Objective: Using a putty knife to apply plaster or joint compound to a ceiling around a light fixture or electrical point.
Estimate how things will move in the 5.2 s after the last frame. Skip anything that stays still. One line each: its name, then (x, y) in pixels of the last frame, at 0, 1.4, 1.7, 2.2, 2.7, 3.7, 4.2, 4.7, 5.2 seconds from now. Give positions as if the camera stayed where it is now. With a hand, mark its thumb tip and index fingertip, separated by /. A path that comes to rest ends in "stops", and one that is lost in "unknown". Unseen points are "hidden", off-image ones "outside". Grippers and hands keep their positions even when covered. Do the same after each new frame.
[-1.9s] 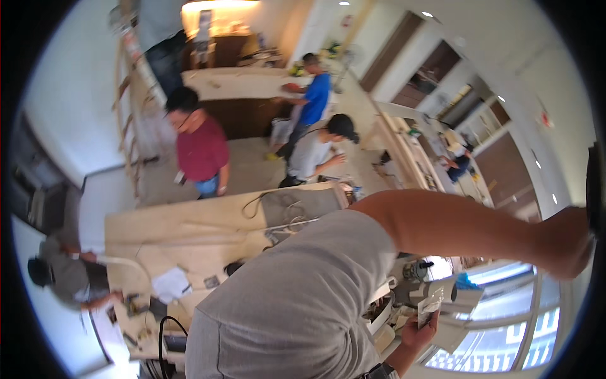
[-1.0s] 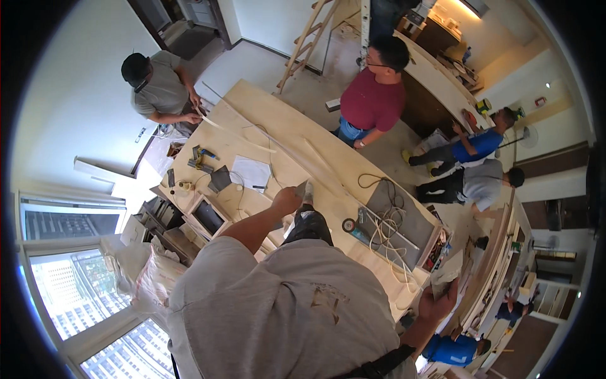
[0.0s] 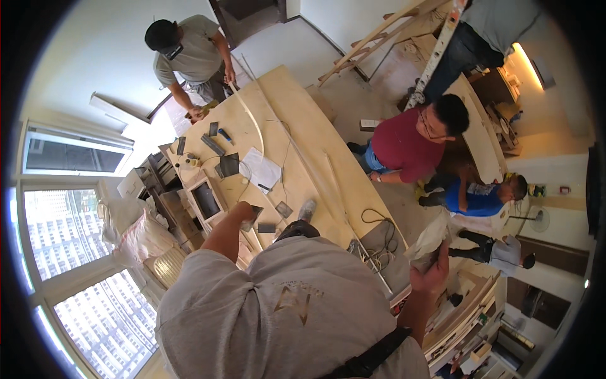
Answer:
bare metal putty knife: (254, 213) (250, 288) (235, 272) (173, 156) (139, 154) (230, 262) (258, 275) (228, 272) (220, 281)
plaster-loaded putty knife: (428, 244) (378, 164) (346, 141) (215, 133) (148, 120) (168, 165) (182, 137) (151, 137) (134, 134)
left hand: (252, 212)/(249, 211) (245, 286)/(242, 289) (231, 275)/(229, 276) (176, 174)/(167, 156) (136, 174)/(133, 151) (226, 263)/(223, 263) (256, 280)/(256, 279) (226, 275)/(228, 275) (217, 284)/(219, 283)
right hand: (445, 247)/(440, 233) (392, 149)/(374, 146) (364, 126)/(347, 124) (222, 117)/(209, 117) (153, 101)/(145, 104) (161, 151)/(148, 154) (177, 119)/(173, 128) (146, 120)/(144, 129) (130, 119)/(129, 126)

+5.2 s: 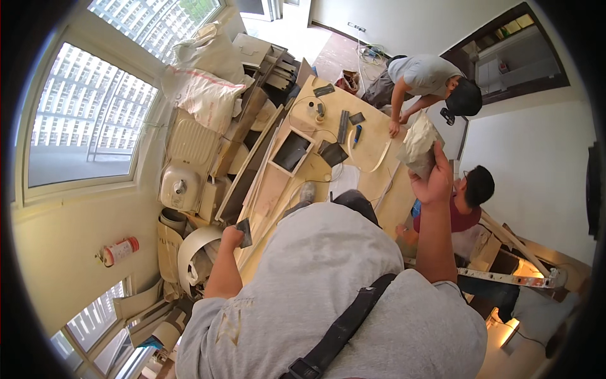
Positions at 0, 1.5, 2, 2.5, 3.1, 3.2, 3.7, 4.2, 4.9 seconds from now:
bare metal putty knife: (243, 233) (213, 207) (221, 180) (225, 193) (230, 193) (235, 186) (240, 187) (238, 181) (172, 70)
plaster-loaded putty knife: (419, 147) (401, 88) (395, 58) (392, 52) (398, 47) (401, 48) (397, 48) (397, 48) (387, 25)
left hand: (240, 232)/(239, 231) (209, 206)/(207, 206) (217, 176)/(214, 178) (220, 189)/(215, 191) (224, 189)/(222, 190) (229, 182)/(227, 183) (235, 185)/(231, 187) (234, 177)/(230, 180) (169, 75)/(164, 78)
right hand: (438, 142)/(425, 132) (418, 82)/(405, 77) (412, 52)/(400, 50) (405, 44)/(393, 42) (411, 39)/(400, 38) (415, 40)/(404, 39) (409, 39)/(398, 38) (409, 40)/(398, 39) (397, 22)/(386, 18)

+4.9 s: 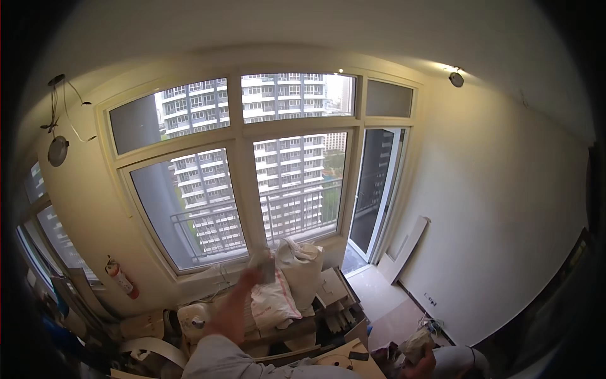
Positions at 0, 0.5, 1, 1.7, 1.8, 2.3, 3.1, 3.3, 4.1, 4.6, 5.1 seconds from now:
bare metal putty knife: (266, 271) (219, 43) (232, 8) (233, 12) (237, 13) (238, 13) (239, 13) (231, 15) (230, 15) (233, 13) (242, 12)
plaster-loaded putty knife: (417, 346) (420, 323) (416, 305) (410, 300) (411, 300) (414, 303) stops
left hand: (261, 272)/(258, 270) (213, 42)/(214, 40) (217, 8)/(212, 6) (218, 10)/(218, 9) (222, 13)/(221, 13) (224, 10)/(222, 10) (224, 13)/(221, 14) (219, 16)/(217, 17) (217, 18)/(214, 16) (219, 14)/(218, 11) (225, 13)/(223, 11)
right hand: (425, 345)/(421, 338) (434, 319)/(426, 314) (427, 304)/(423, 298) (425, 296)/(420, 292) (423, 297)/(419, 293) (426, 303)/(423, 298) (426, 304)/(422, 299) (425, 305)/(422, 301) (430, 300)/(423, 295) (410, 311)/(424, 300) (406, 314)/(422, 301)

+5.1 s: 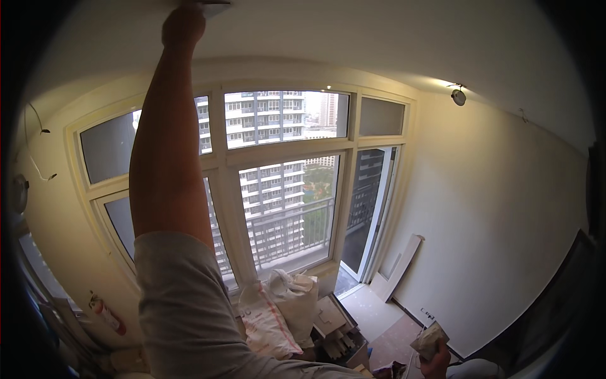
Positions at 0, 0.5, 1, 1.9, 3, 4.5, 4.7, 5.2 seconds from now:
bare metal putty knife: (214, 9) (207, 8) (217, 11) outside outside (117, 32) (89, 55) (77, 37)
plaster-loaded putty knife: (429, 340) (426, 339) (427, 343) (420, 339) (419, 341) (396, 330) (391, 327) (388, 326)
left hand: (192, 9)/(190, 7) (187, 11)/(183, 10) (200, 14)/(197, 14) outside outside (99, 26)/(100, 26) (81, 65)/(79, 68) (88, 35)/(87, 41)
right hand: (420, 351)/(435, 336) (428, 342)/(434, 331) (418, 353)/(434, 338) (432, 337)/(426, 332) (411, 352)/(422, 336) (408, 324)/(401, 319) (403, 322)/(396, 317) (399, 319)/(391, 315)

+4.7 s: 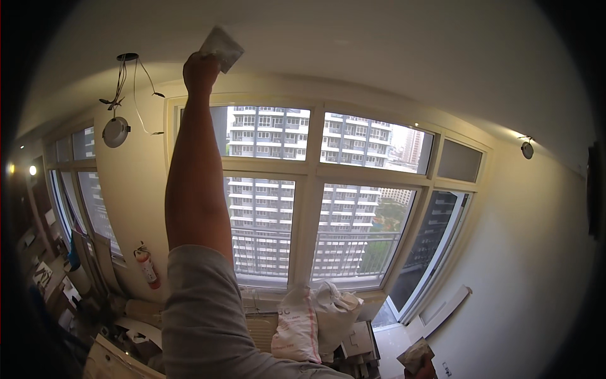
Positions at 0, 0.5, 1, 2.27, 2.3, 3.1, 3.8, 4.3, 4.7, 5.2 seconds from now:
bare metal putty knife: (222, 48) (210, 29) (195, 22) (212, 24) (212, 24) (212, 24) (262, 5) (361, 37) (370, 22) (361, 18)
plaster-loaded putty knife: (415, 355) (413, 353) (417, 359) (415, 359) (416, 359) (418, 360) (413, 355) (421, 365) (427, 373) (427, 370)
left hand: (214, 54)/(210, 56) (223, 32)/(220, 36) (216, 24)/(213, 29) (232, 26)/(229, 33) (233, 27)/(230, 33) (237, 24)/(230, 29) (285, 6)/outside (351, 36)/(350, 28) (351, 12)/(349, 7) (347, 11)/(348, 5)
right hand: (427, 353)/(422, 347) (425, 349)/(419, 344) (431, 355)/(424, 349) (428, 355)/(424, 348) (428, 356)/(425, 348) (430, 356)/(427, 349) (406, 362)/(416, 350) (412, 372)/(426, 361) outside/(433, 369) (418, 378)/(433, 366)

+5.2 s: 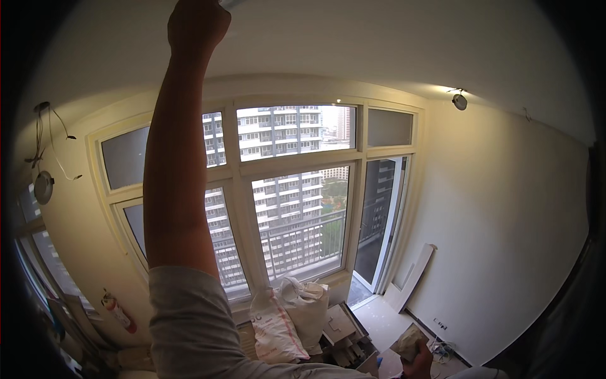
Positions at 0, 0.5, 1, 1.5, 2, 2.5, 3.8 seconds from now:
bare metal putty knife: (230, 3) (238, 7) (231, 57) (216, 32) (218, 35) (216, 46) (382, 301)
plaster-loaded putty knife: (409, 343) (408, 344) (413, 346) (427, 353) (418, 350) (417, 351) (430, 371)
left hand: (213, 0)/outside (218, 5)/outside (221, 72)/(218, 73) (199, 36)/(201, 29) (200, 38)/(200, 36) (203, 51)/(203, 49) (373, 304)/(381, 296)
right hand: (402, 353)/(414, 337) (399, 356)/(412, 339) (409, 355)/(417, 342) (441, 350)/(435, 343) (410, 357)/(422, 344) (425, 351)/(426, 344) (447, 375)/(441, 369)

